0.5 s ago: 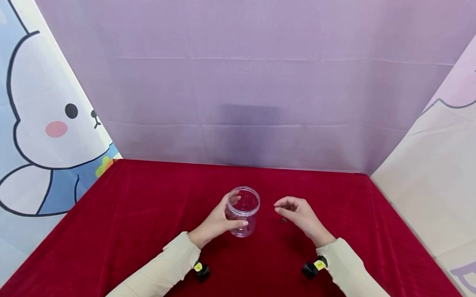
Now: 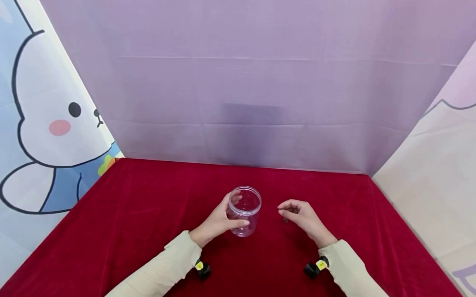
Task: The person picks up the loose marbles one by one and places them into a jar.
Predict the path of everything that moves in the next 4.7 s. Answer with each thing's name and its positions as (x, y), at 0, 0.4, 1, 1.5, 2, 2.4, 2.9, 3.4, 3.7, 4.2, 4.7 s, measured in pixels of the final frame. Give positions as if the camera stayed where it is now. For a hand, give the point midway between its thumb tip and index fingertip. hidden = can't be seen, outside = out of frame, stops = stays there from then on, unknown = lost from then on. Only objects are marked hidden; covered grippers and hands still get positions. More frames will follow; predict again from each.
small dark round button: (285, 220) (285, 220) (285, 220) (285, 220) (285, 220) (285, 220) (285, 220) (285, 218) (284, 217) (282, 213) (279, 208)
right hand: (277, 211) (278, 213) (282, 217) (283, 219) (283, 221) (283, 222) (283, 222) (282, 221) (282, 219) (279, 216) (276, 212)

